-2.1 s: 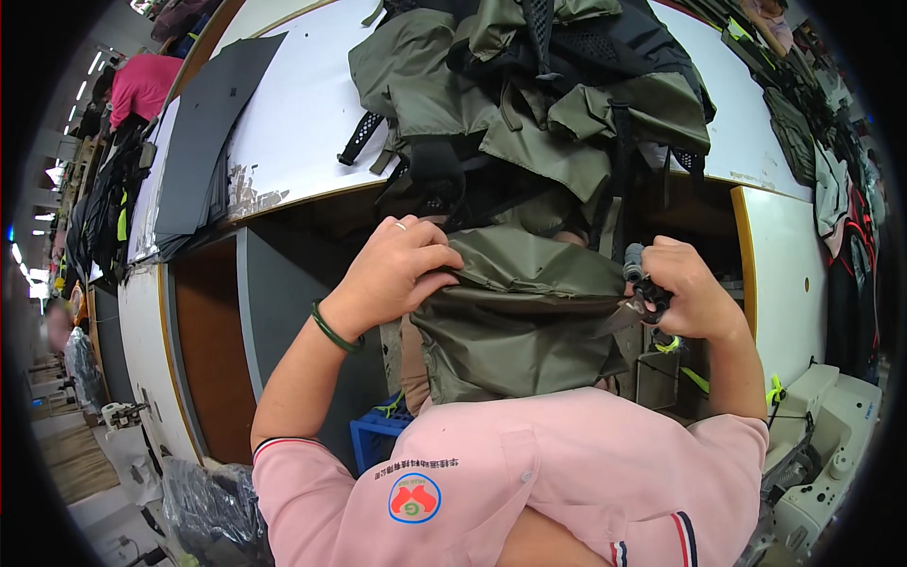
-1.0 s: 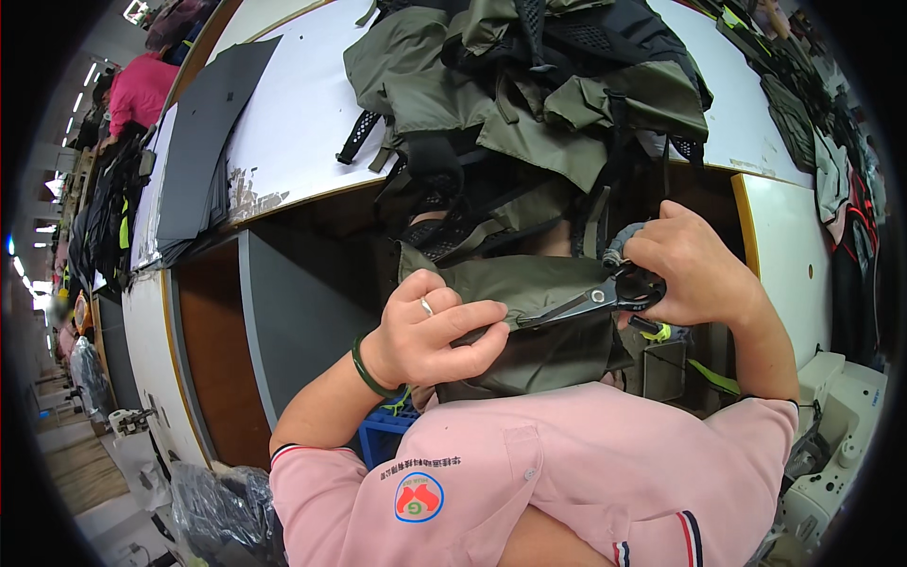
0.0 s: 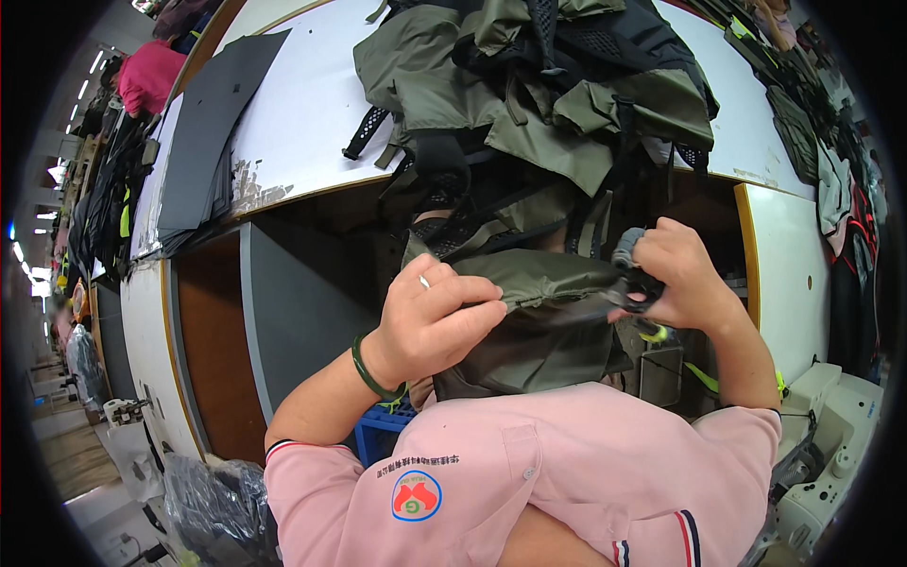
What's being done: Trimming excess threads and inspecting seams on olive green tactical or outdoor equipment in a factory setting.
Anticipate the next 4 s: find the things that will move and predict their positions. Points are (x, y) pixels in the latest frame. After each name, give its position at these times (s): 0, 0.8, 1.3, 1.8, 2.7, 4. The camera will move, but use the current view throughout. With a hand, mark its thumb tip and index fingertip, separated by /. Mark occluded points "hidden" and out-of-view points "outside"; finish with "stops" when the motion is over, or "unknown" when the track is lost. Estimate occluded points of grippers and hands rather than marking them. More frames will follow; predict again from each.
black scissors with wrapped handles: (618, 293) (598, 281) (598, 273) (591, 285) (595, 269) (581, 267)
left hand: (487, 310)/(499, 310) (498, 308)/(501, 294) (497, 304)/(511, 290) (503, 311)/(514, 294) (509, 307)/(518, 289) (501, 290)/(508, 271)
right hand: (617, 317)/(653, 279) (615, 309)/(645, 274) (615, 313)/(644, 265) (615, 325)/(642, 277) (620, 289)/(646, 254) (601, 282)/(635, 259)

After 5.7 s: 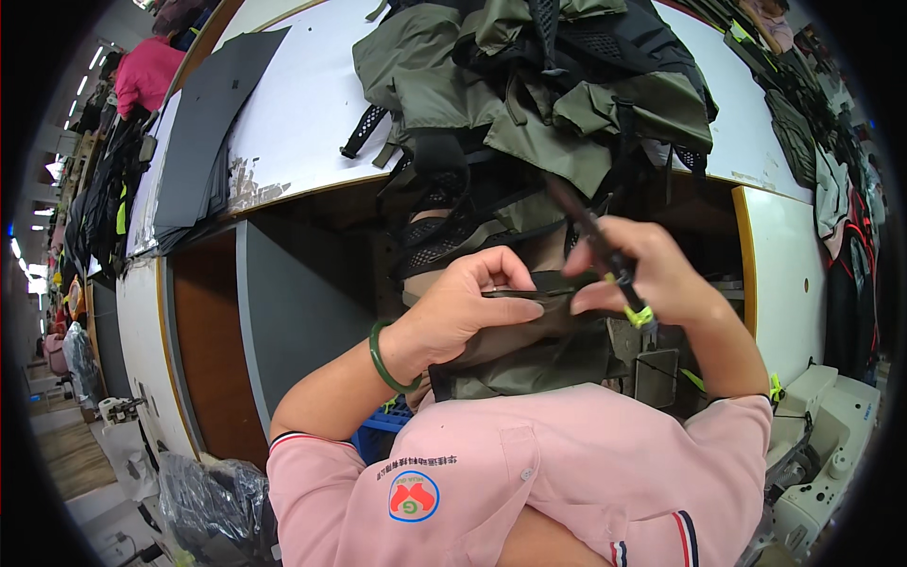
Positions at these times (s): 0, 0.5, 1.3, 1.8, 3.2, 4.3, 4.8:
black scissors with wrapped handles: (601, 248) (587, 239) (581, 276) (579, 281) (574, 294) (644, 84) outside
left hand: (535, 314)/(527, 291) (508, 309)/(503, 279) (518, 318)/(508, 288) (518, 321)/(509, 291) (476, 313)/(463, 326) (373, 475)/(371, 473) (382, 292)/(379, 283)
right hand: (580, 307)/(597, 275) (571, 290)/(591, 269) (606, 319)/(635, 273) (602, 319)/(631, 279) (604, 293)/(627, 267) (616, 88)/(632, 87) (488, 3)/outside

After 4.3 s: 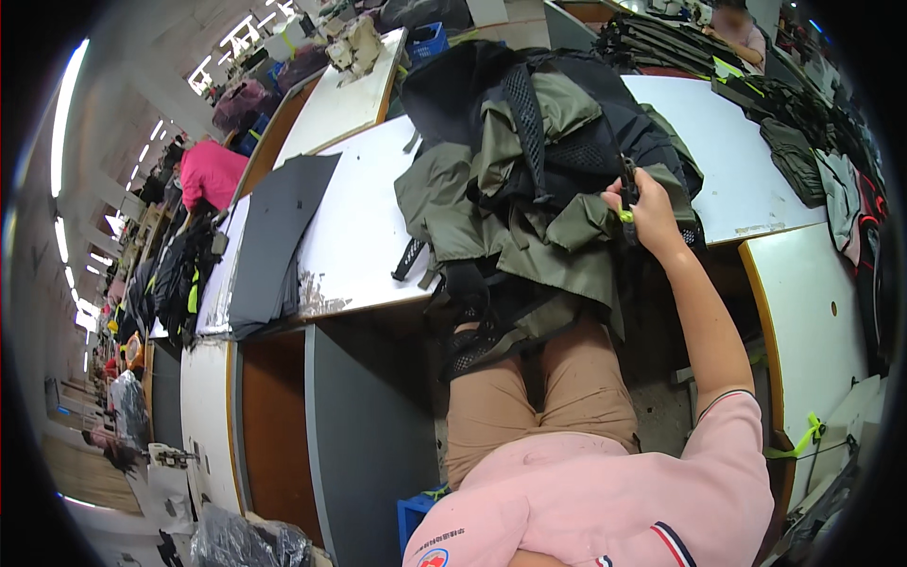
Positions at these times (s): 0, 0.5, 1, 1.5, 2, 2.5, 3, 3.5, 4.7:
black scissors with wrapped handles: (628, 184) (478, 119) (581, 203) (668, 229) (684, 268) (614, 317) (606, 357) (610, 358) (622, 367)
olive green and black backpack: (507, 125) (507, 125) (505, 102) (374, 19) (497, 404) (489, 398) (489, 410) (504, 421) (508, 399)
left hand: (414, 548)/(412, 548) (430, 390)/(429, 383) (504, 160)/(489, 148) (141, 21)/outside (393, 275)/(410, 271) (387, 360)/(395, 372) (397, 386)/(390, 377) (512, 397)/(512, 388) (518, 387)/(515, 389)
right hand: (605, 197)/(619, 190) (493, 142)/(501, 129) (550, 225)/(565, 218) (632, 232)/(645, 217) (629, 293)/(633, 283) (592, 348)/(603, 335) (581, 415)/(592, 387) (576, 412)/(589, 380) (645, 387)/(664, 350)

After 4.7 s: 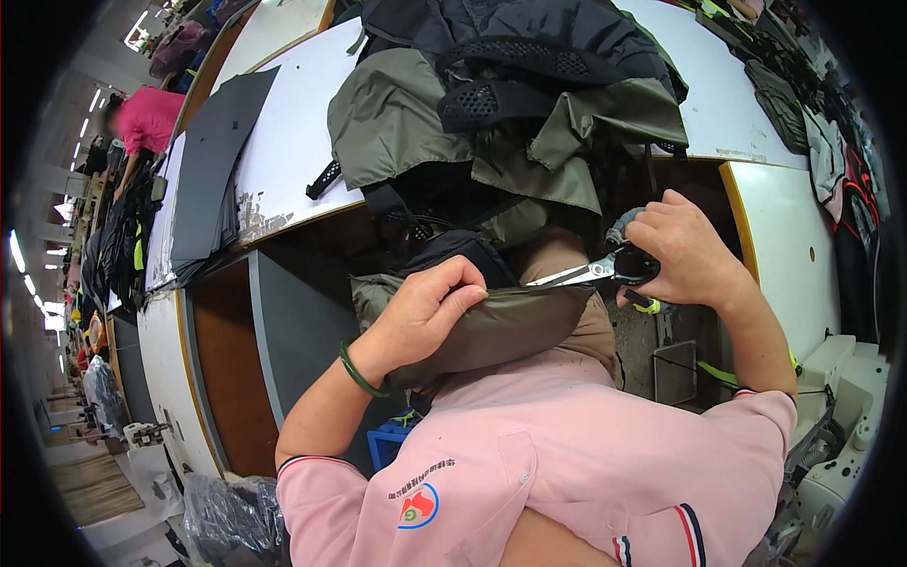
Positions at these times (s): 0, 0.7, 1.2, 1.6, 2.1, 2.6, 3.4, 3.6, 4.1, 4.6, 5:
black scissors with wrapped handles: (601, 269) (566, 268) (575, 276) (573, 285) (573, 269) (569, 276) (583, 315) (612, 292) (621, 321) (616, 323) (608, 316)
left hand: (481, 293)/(478, 295) (501, 315)/(489, 302) (504, 326)/(487, 317) (509, 325)/(491, 317) (512, 327)/(497, 317) (517, 338)/(501, 325) (486, 322)/(473, 322) (479, 333)/(469, 337) (469, 342)/(458, 345) unknown
right hand: (629, 294)/(650, 253) (556, 314)/(560, 287) (597, 315)/(615, 260) (603, 315)/(623, 269) (604, 279)/(620, 239) (603, 249)/(612, 229) (582, 359)/(589, 324) (613, 341)/(623, 291) (638, 343)/(661, 304) (632, 348)/(654, 310) (627, 341)/(648, 305)

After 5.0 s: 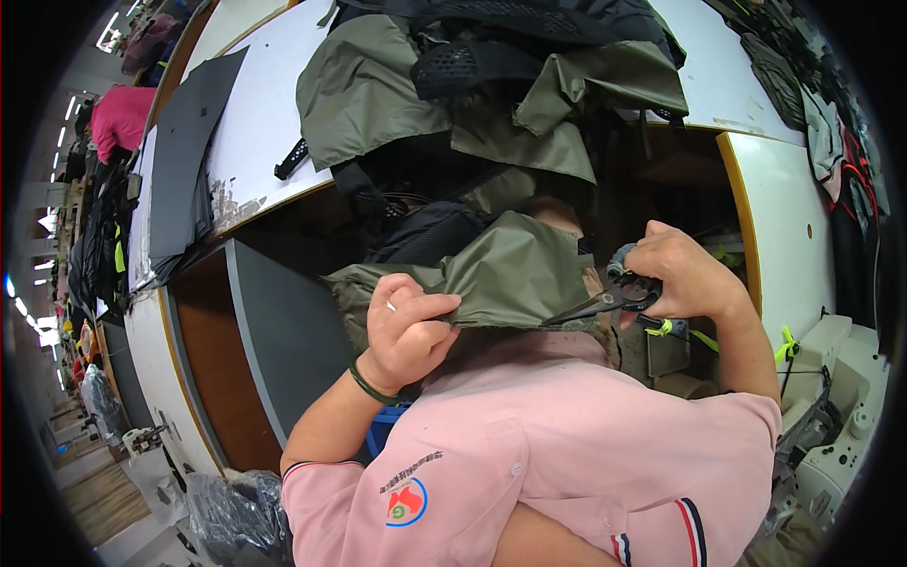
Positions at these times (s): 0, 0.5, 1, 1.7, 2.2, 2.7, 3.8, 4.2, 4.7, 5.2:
black scissors with wrapped handles: (609, 301) (586, 294) (600, 281) (555, 313) (550, 317) (555, 288) (551, 280) (552, 274) (543, 277) (553, 224)
olive green and black backpack: (471, 279) (460, 311) (452, 308) (448, 309) (446, 312) stops
left hand: (456, 324)/(442, 334) (489, 320)/(467, 312) (410, 328)/(413, 325) (421, 352)/(430, 362) (423, 349)/(429, 364) (430, 345)/(429, 339) (433, 340)/(462, 320) (431, 333)/(462, 315) (429, 335)/(464, 316) (439, 330)/(472, 315)
right hand: (629, 327)/(652, 289) (585, 319)/(600, 296) (607, 299)/(619, 281) (583, 341)/(605, 292) (578, 345)/(597, 297) (581, 324)/(603, 279) (575, 297)/(596, 256) (583, 249)/(608, 234) (567, 252)/(598, 237) (540, 285)/(563, 241)

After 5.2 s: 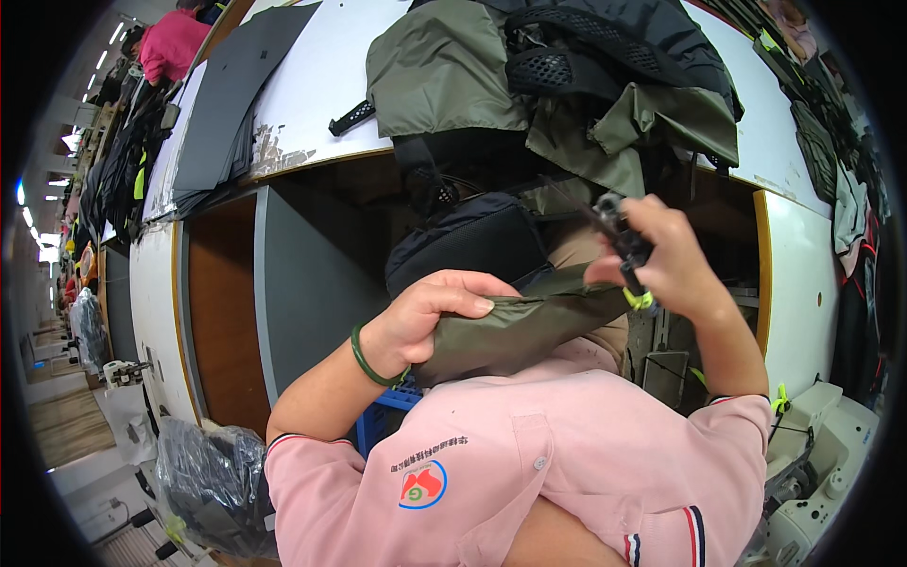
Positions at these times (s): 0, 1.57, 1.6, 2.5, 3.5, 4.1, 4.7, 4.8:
black scissors with wrapped handles: (612, 230) (597, 253) (597, 254) (590, 254) (575, 242) (592, 249) (602, 187) (613, 209)
left hand: (485, 307)/(519, 299) (499, 304)/(505, 279) (499, 304)/(505, 279) (501, 299)/(508, 279) (529, 299)/(521, 279) (516, 299)/(523, 269) (525, 314)/(525, 290) (519, 306)/(523, 281)
right hand: (589, 284)/(617, 248) (640, 226)/(664, 228) (642, 225)/(665, 227) (642, 224)/(653, 227) (556, 294)/(567, 252) (599, 299)/(624, 250) (576, 223)/(594, 202) (591, 249)/(613, 220)

